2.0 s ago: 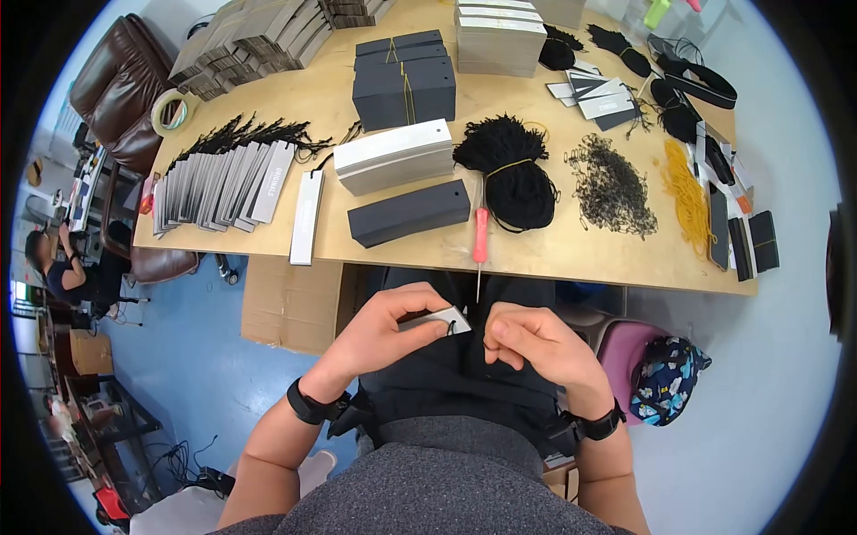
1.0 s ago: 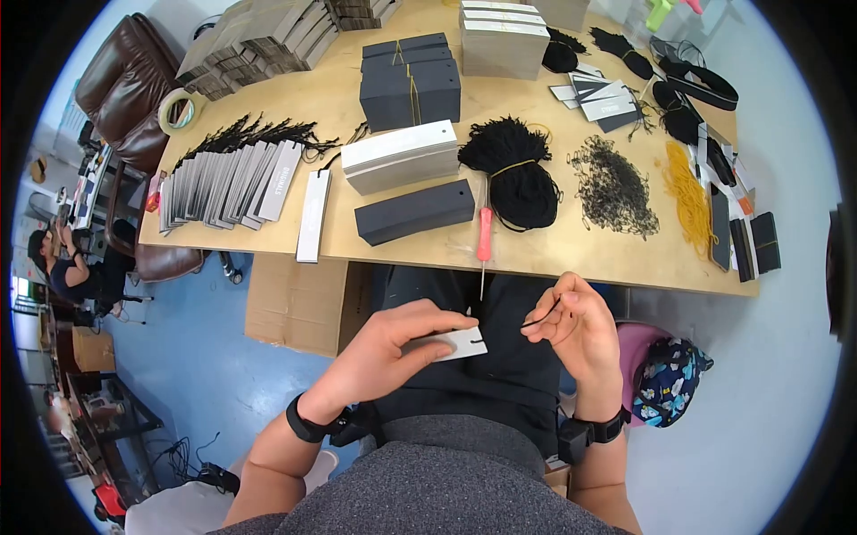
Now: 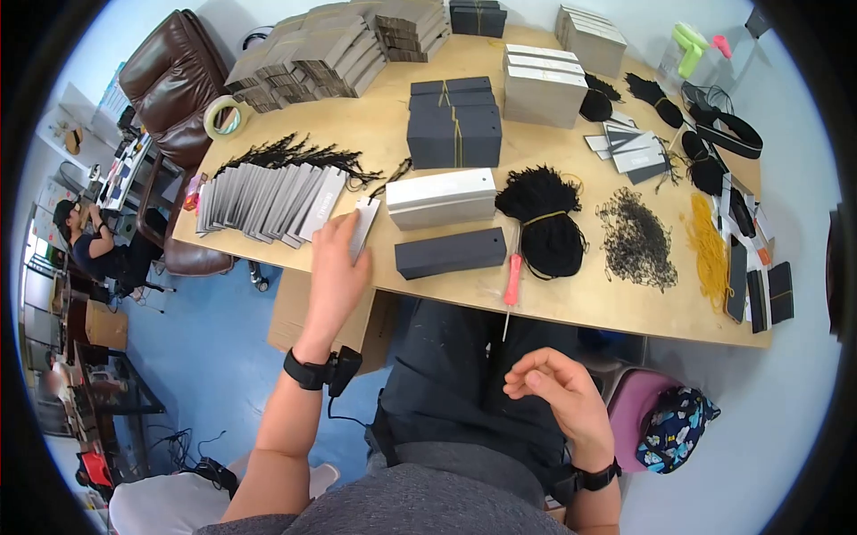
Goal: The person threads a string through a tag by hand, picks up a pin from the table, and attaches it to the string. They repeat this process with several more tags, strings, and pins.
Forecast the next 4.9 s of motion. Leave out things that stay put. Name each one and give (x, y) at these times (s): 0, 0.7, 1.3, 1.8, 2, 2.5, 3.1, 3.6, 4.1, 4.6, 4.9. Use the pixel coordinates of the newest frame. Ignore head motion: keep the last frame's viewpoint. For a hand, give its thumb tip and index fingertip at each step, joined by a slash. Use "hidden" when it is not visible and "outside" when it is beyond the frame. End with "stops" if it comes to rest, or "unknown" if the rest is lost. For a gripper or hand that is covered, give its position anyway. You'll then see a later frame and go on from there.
white paper hang tag: (362, 225) (346, 236) stops
black string: hidden (542, 292) (489, 357) (511, 342) (512, 346) (515, 346) (506, 334) stops
small black safety pin: hidden hidden hidden hidden hidden hidden (612, 273) (528, 334) (512, 338) (517, 335) (504, 338)
left hand: (360, 247)/(351, 210) (477, 346)/(493, 322) (505, 316)/(519, 319) (505, 348)/(513, 347) (505, 354)/(514, 350) (503, 354)/(508, 349) (495, 332)/(497, 327) (499, 327)/(503, 327) (499, 329)/(505, 329) (494, 333)/(500, 333) (493, 340)/(501, 335)
right hand: (529, 372)/(516, 367) (544, 315)/(545, 303) (478, 421)/(469, 409) (523, 345)/(526, 330) (529, 338)/(529, 322) (521, 353)/(526, 342) (613, 280)/(618, 277) (536, 326)/(523, 344) (517, 336)/(511, 348) (522, 342)/(526, 330) (512, 344)/(520, 343)

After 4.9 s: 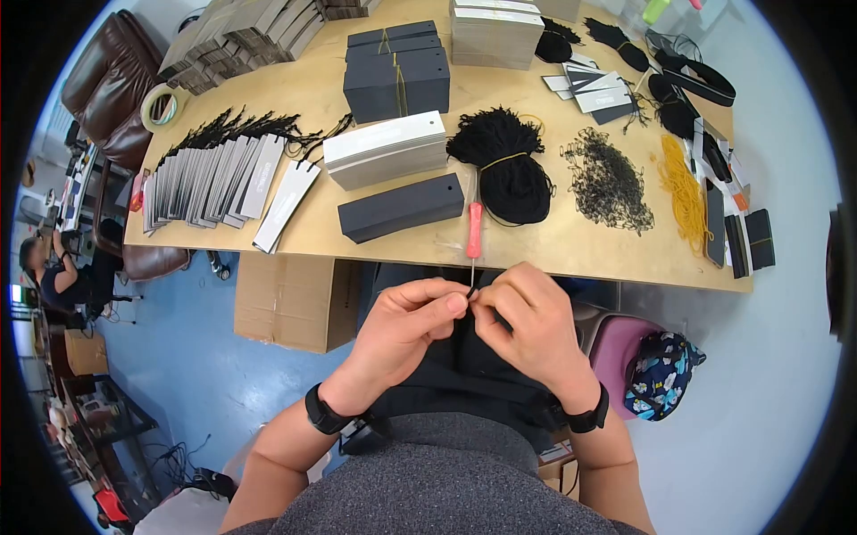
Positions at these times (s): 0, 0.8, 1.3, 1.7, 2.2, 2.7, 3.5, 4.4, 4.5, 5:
white paper hang tag: (383, 136) (383, 136) (383, 136) (383, 136) (383, 136) (383, 136) (383, 136) (404, 118) (403, 134) (422, 193)
dark gray paper hang tag: (399, 199) (399, 199) (399, 199) (399, 199) (399, 199) (399, 199) (399, 199) (399, 199) (399, 199) (444, 203)
black string: (473, 294) (473, 307) (468, 317) (469, 303) (467, 302) (476, 299) (464, 307) (481, 334) (484, 334) (487, 338)
small black safety pin: (471, 297) (472, 309) (468, 320) (470, 300) (468, 300) (458, 314) hidden hidden hidden hidden
left hand: (459, 301)/(468, 294) (463, 302)/(473, 305) (462, 313)/(469, 317) (458, 304)/(459, 295) (458, 302)/(464, 298) (454, 303)/(470, 292) (456, 300)/(469, 277) (402, 138)/(395, 115) (399, 148)/(392, 116) (418, 205)/(415, 176)
right hand: (481, 303)/(490, 301) (487, 321)/(490, 301) (485, 324)/(485, 306) (479, 308)/(486, 297) (478, 309)/(484, 296) (498, 307)/(507, 298) (468, 317)/(457, 281) (486, 335)/(488, 330) (488, 337)/(492, 332) (490, 341)/(494, 336)

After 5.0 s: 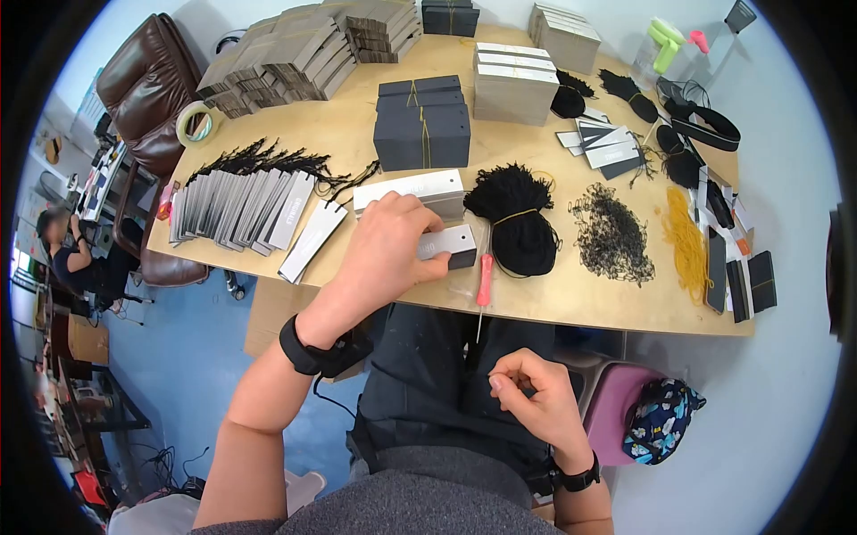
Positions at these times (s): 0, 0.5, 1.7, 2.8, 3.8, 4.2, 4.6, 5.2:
white paper hang tag: (439, 243) (447, 317) (460, 339) (423, 360) (364, 356) (325, 218) (325, 245) (325, 245)
black string: (489, 377) (505, 377) (485, 356) (447, 362) (469, 371) (397, 269) (342, 186) (342, 186)
black string: hidden hidden hidden hidden hidden hidden (517, 274) (517, 306)
left hand: (435, 254)/(434, 228) (443, 330)/(445, 298) (465, 348)/(472, 333) (429, 363)/(438, 356) (350, 365)/(379, 327) (313, 229)/(325, 191) (335, 291)/(344, 262) (487, 302)/(512, 315)
right hand: (492, 380)/(495, 376) (508, 377)/(511, 375) (495, 352)/(493, 357) (470, 366)/(475, 379) (505, 362)/(495, 354) (486, 390)/(477, 373) (534, 286)/(537, 274) (505, 355)/(502, 334)

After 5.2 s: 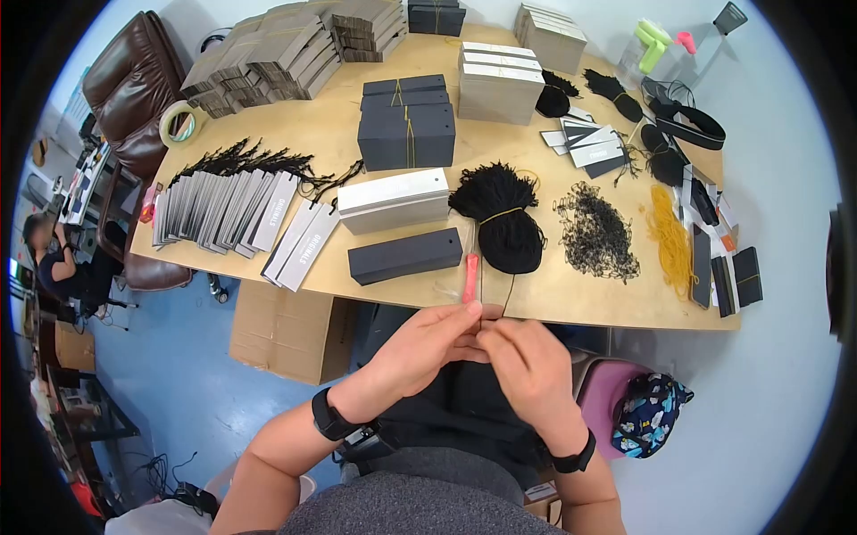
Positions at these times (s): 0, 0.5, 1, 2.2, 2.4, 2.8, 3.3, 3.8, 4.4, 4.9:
black string: (503, 305) (452, 356) (470, 341) (461, 349) (462, 351) (461, 351) (457, 338) (460, 335) (459, 337) (453, 338)
small black safety pin: hidden hidden hidden hidden (565, 264) (550, 263) (562, 283) (467, 338) stops
left hand: (474, 302)/(499, 314) (465, 313)/(483, 318) (463, 342)/(474, 341) (450, 350)/(454, 342) (449, 350)/(455, 345) (447, 351)/(453, 348) (449, 332)/(455, 329) (451, 335)/(456, 331) (447, 338)/(455, 333) (435, 339)/(444, 334)
right hand: (493, 355)/(490, 334) (451, 416)/(440, 400) (477, 347)/(482, 336) (575, 261)/(576, 254) (570, 267)/(572, 259) (557, 265)/(563, 264) (556, 280)/(560, 274) (480, 328)/(466, 343) (467, 338)/(466, 342) (475, 339)/(479, 331)

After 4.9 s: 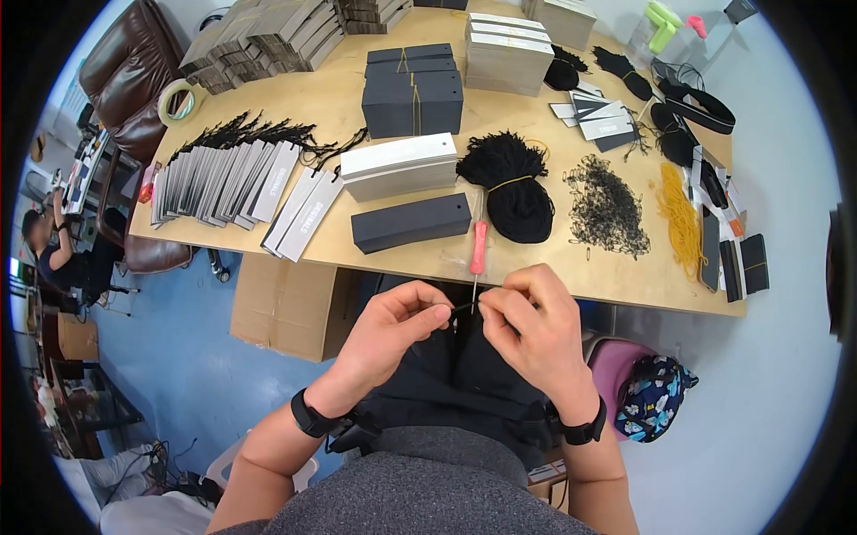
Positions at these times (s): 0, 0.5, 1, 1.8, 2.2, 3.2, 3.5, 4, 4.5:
black string: (462, 308) (463, 320) (466, 327) (453, 320) (457, 309) (475, 320) (472, 321) (463, 317) (470, 314)
small black safety pin: (477, 304) (462, 323) (469, 328) (452, 316) (454, 322) (464, 328) stops
left hand: (442, 309)/(452, 304) (448, 322)/(456, 308) (455, 332)/(456, 321) (448, 323)/(451, 325) (442, 311)/(442, 309) (458, 322)/(473, 315) (459, 324)/(466, 316) (451, 323)/(460, 307) (457, 316)/(467, 304)
right hand: (485, 309)/(490, 299) (466, 329)/(478, 326) (470, 334)/(478, 323) (469, 334)/(468, 321) (475, 314)/(478, 301) (495, 323)/(504, 317) (484, 332)/(492, 322) (470, 328)/(478, 317) (480, 317)/(486, 311)

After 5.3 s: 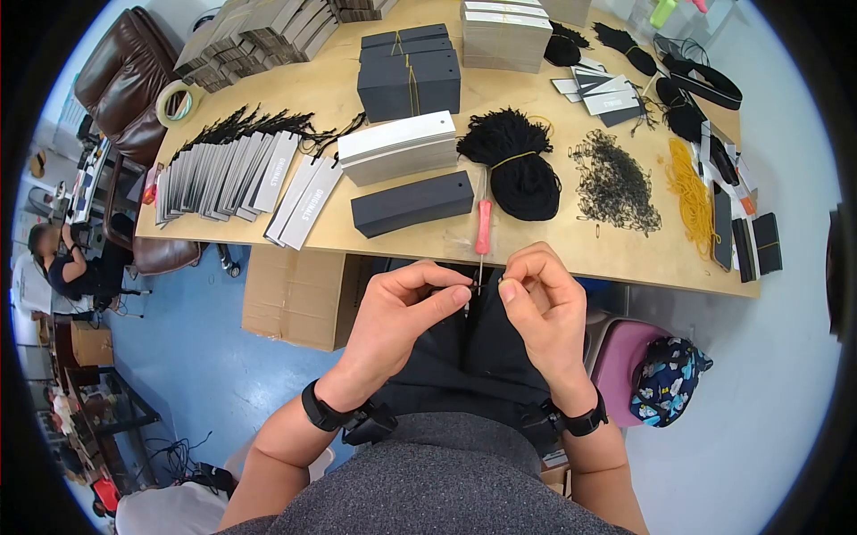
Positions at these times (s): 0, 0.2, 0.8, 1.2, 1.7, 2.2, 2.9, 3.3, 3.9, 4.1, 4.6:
black string: (477, 288) (475, 284) (470, 286) (468, 284) (463, 294) (457, 284) (458, 285) (460, 277) (465, 289) stops
left hand: (463, 295)/(469, 284) (461, 290)/(465, 279) (461, 294)/(466, 283) (451, 290)/(452, 280) (460, 296)/(454, 288) (451, 278)/(446, 275) (453, 286)/(449, 283) (444, 287)/(443, 274) (446, 291)/(449, 282) (447, 294)/(450, 282) (456, 295)/(457, 283)
right hand: (499, 286)/(504, 281) (496, 291)/(503, 278) (480, 287)/(490, 281) (482, 289)/(493, 281) (472, 292)/(480, 286) (467, 293)/(477, 283) (468, 288)/(475, 282) (476, 289)/(484, 283) (477, 292)/(485, 289) (479, 296)/(487, 293) (483, 294)/(494, 289)

